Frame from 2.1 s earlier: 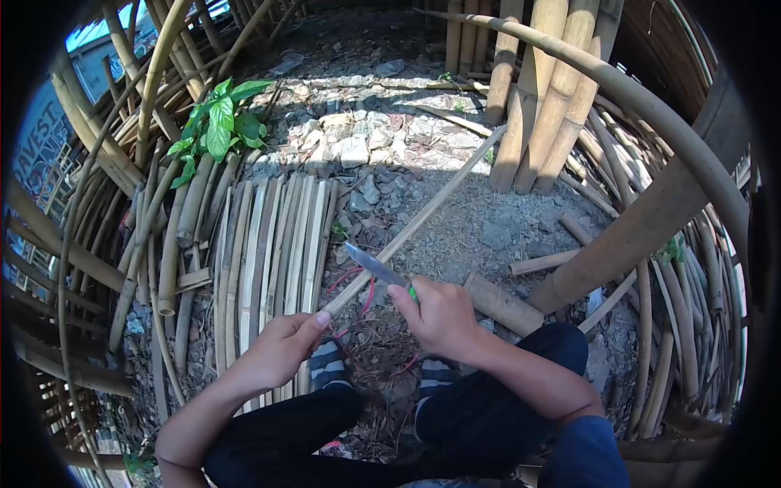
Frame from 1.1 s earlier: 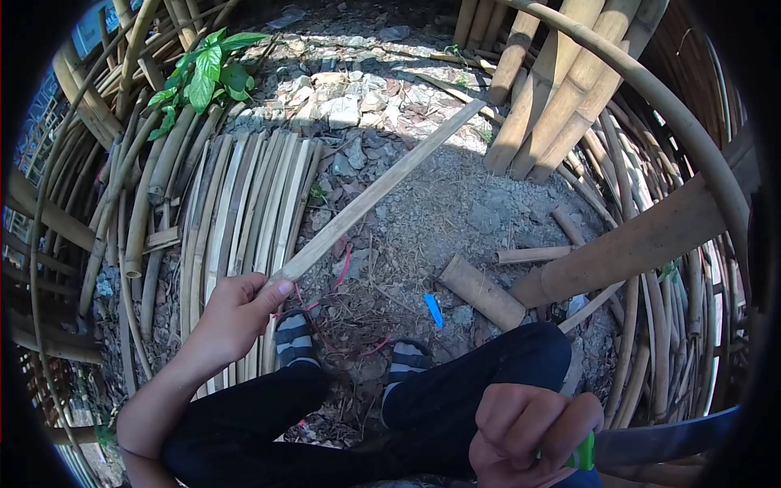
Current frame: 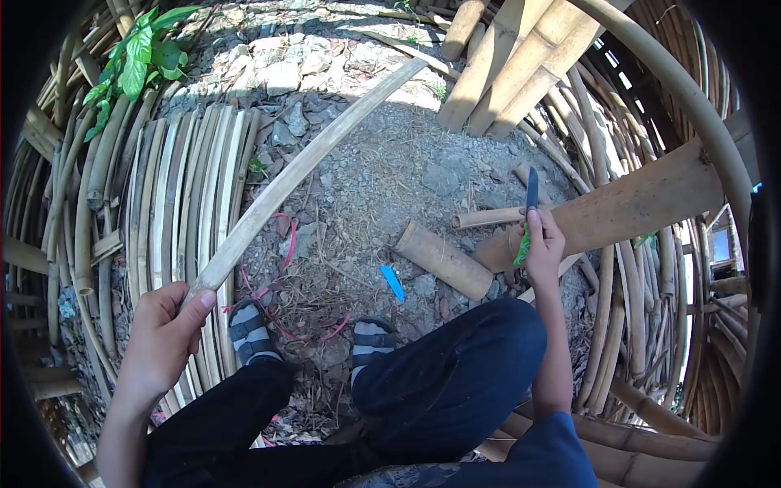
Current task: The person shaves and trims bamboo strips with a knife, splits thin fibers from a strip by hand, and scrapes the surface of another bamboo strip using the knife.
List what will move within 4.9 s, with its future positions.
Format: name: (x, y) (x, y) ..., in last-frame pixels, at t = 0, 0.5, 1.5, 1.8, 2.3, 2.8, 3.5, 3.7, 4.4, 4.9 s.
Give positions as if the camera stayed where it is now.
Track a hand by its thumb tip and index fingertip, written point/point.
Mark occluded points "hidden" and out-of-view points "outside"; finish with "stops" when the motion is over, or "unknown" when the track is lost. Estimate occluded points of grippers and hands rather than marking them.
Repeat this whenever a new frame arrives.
knife with green handle: (530, 222) (464, 236) (456, 234) (474, 221) (451, 229) (468, 222) (448, 232) (469, 219) (496, 219) (565, 164)
long flat bamboo strip: (305, 162) (321, 171) (324, 169) (320, 169) (325, 178) (324, 176) (330, 177) (332, 178) (330, 154) (365, 149)
left hand: (210, 291)/(199, 327) (236, 274)/(223, 309) (236, 275)/(224, 314) (233, 276)/(221, 315) (239, 282)/(224, 319) (236, 282)/(223, 319) (238, 286)/(225, 323) (237, 289)/(222, 325) (217, 293)/(206, 332) (228, 311)/(214, 338)
right hand: (531, 213)/(521, 215) (471, 230)/(470, 232) (463, 229)/(464, 232) (485, 216)/(483, 223) (454, 220)/(456, 221) (474, 213)/(477, 219) (445, 227)/(450, 234) (463, 215)/(465, 224) (519, 204)/(495, 221) (595, 131)/(558, 119)

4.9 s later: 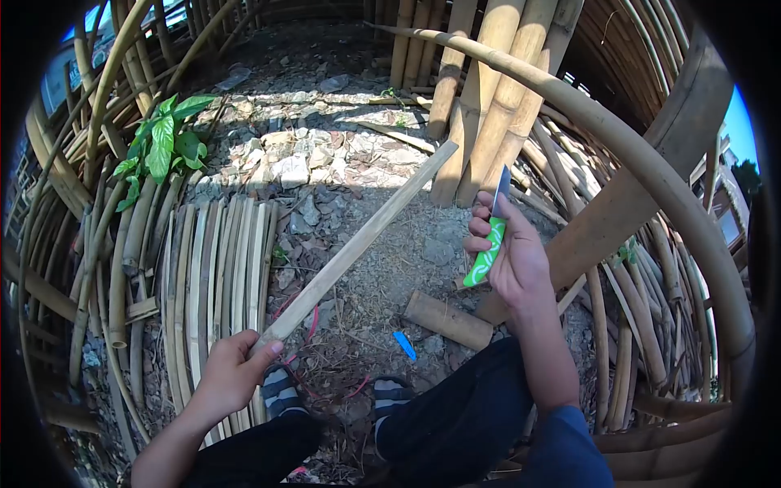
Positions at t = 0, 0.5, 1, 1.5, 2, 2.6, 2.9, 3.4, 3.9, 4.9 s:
knife with green handle: (497, 223) (355, 301) (326, 340) (347, 299) (412, 220) (436, 223) (372, 282) (378, 278) (413, 234) (396, 253)
long flat bamboo strip: (362, 239) (363, 257) (370, 248) (359, 235) (354, 251) (355, 280) (356, 264) (358, 256) (361, 263) (357, 254)
left hand: (278, 344)/(266, 365) (290, 348)/(271, 366) (291, 348)/(273, 363) (281, 344)/(259, 365) (275, 354)/(254, 372) (282, 366)/(265, 385) (283, 353)/(264, 378) (278, 352)/(261, 378) (278, 361)/(258, 388) (270, 354)/(256, 385)
right hand: (517, 191)/(485, 194) (360, 309)/(366, 315) (319, 348)/(347, 343) (337, 302)/(368, 307) (405, 227)/(423, 246) (433, 220)/(441, 244) (365, 286)/(382, 301) (371, 285)/(391, 298) (410, 241)/(423, 259) (395, 255)/(415, 266)

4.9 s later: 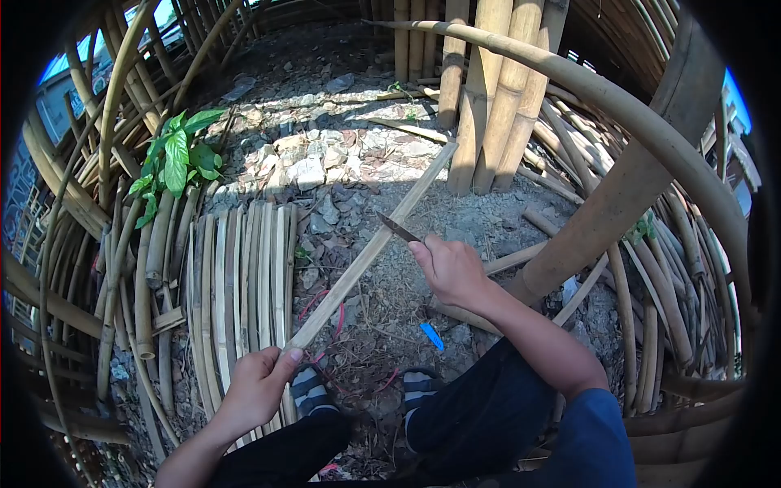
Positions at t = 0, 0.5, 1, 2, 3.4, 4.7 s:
knife with green handle: (415, 242) (418, 235) (443, 190) (415, 219) (388, 260) (421, 222)
long flat bamboo strip: (376, 245) (384, 250) (377, 251) (376, 245) (366, 233) (367, 247)
right hand: (414, 244)/(435, 254) (424, 234)/(440, 248) (445, 192)/(456, 208) (417, 225)/(428, 245) (380, 268)/(406, 268) (418, 228)/(440, 234)

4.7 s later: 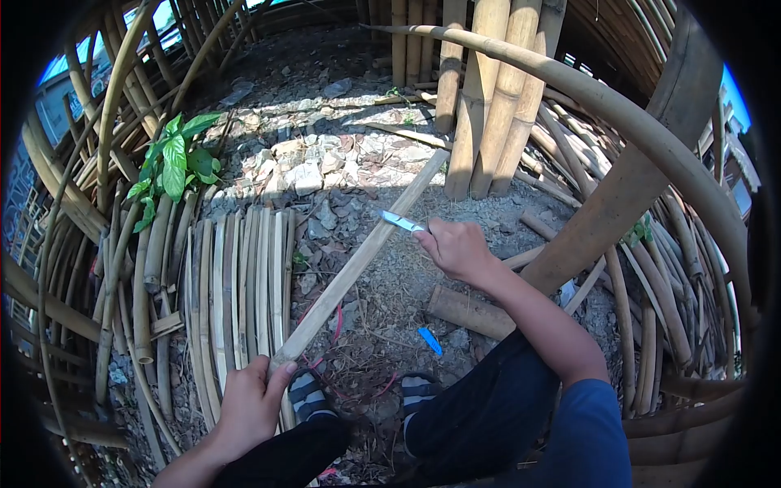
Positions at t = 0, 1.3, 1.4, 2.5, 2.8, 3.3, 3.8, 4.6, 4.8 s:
knife with green handle: (419, 228) (457, 238) (413, 247) (400, 253) (362, 301) (403, 246) (410, 244) (414, 230) (389, 269)
long flat bamboo strip: (365, 254) (352, 240) (358, 250) (354, 249) (365, 251) (362, 249) (362, 247) (359, 262) (363, 260)
left hand: (291, 364)/(271, 389) (285, 352)/(268, 375) (293, 351)/(276, 373) (298, 352)/(282, 371) (300, 352)/(281, 373) (291, 359)/(273, 377) (285, 358)/(268, 377) (290, 367)/(271, 384) (291, 363)/(274, 380)
right hand: (415, 234)/(438, 240) (457, 200)/(437, 232) (424, 233)/(409, 277) (379, 272)/(410, 284) (353, 308)/(382, 313) (392, 254)/(418, 269) (400, 248)/(425, 262) (406, 232)/(428, 248) (390, 260)/(414, 273)

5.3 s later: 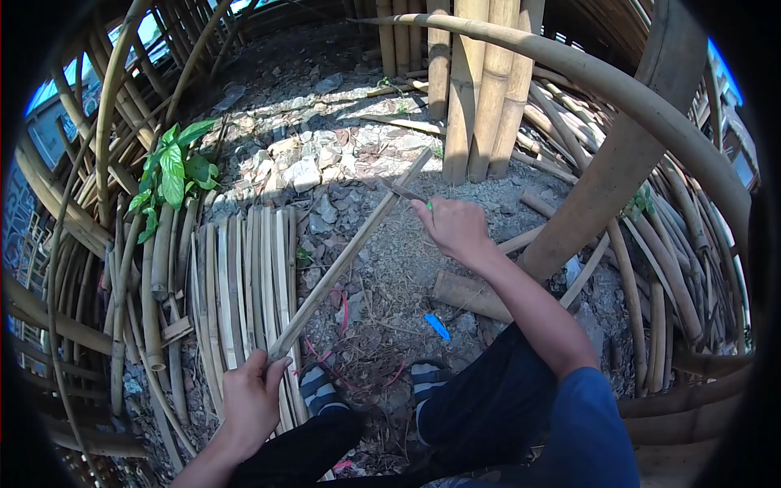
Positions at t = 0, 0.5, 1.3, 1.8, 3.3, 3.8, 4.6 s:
knife with green handle: (423, 201) (436, 197) (439, 184) (426, 192) (465, 158) (444, 158) (448, 147)
long flat bamboo strip: (354, 248) (356, 255) (357, 259) (349, 241) (371, 228) (386, 239) (454, 240)
left hand: (281, 362)/(264, 381) (288, 363)/(271, 380) (288, 366)/(271, 384) (283, 354)/(264, 375) (406, 257)/(402, 257) (417, 280)/(419, 270) (492, 275)/(470, 263)
right hand: (412, 206)/(437, 221) (427, 198)/(451, 208) (437, 191)/(454, 209) (429, 192)/(446, 216) (465, 165)/(473, 172) (444, 166)/(453, 171) (445, 152)/(457, 165)

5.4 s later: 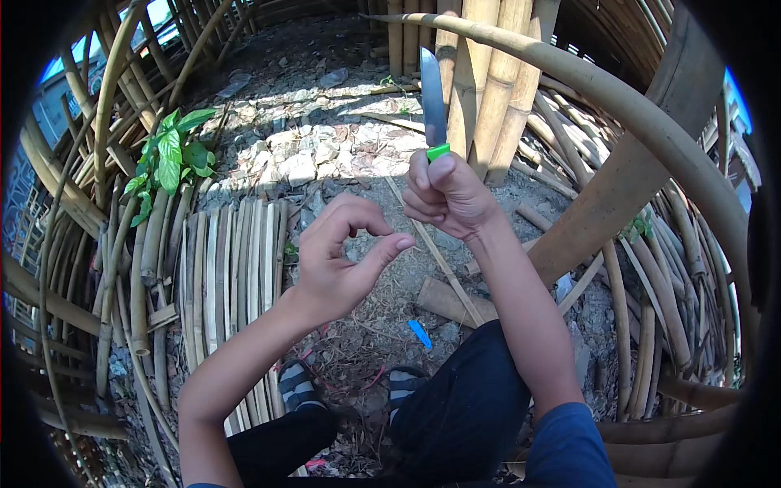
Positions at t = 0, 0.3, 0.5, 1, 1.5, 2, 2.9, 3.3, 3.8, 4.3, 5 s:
knife with green handle: (437, 146) (394, 183) (394, 185) (403, 176) (413, 169) (419, 174) (366, 250) (340, 274) (335, 283) (335, 286) (344, 295)
left hand: (411, 249)/(387, 242) (401, 240)/(402, 220) (414, 257)/(422, 235) (410, 241)/(430, 223) (405, 221)/(406, 206) (432, 250)/(440, 228) (290, 268)/(297, 262) (296, 242)/(300, 256) (289, 253)/(292, 269) (292, 255)/(298, 272) (327, 261)/(325, 278)
right hand: (443, 157)/(424, 185) (371, 223)/(375, 208) (385, 239)/(393, 224) (382, 233)/(391, 216) (384, 220)/(393, 210) (408, 219)/(428, 219) (389, 211)/(382, 288) (367, 276)/(364, 312) (356, 294)/(359, 322) (353, 296)/(358, 323) (348, 284)/(359, 285)

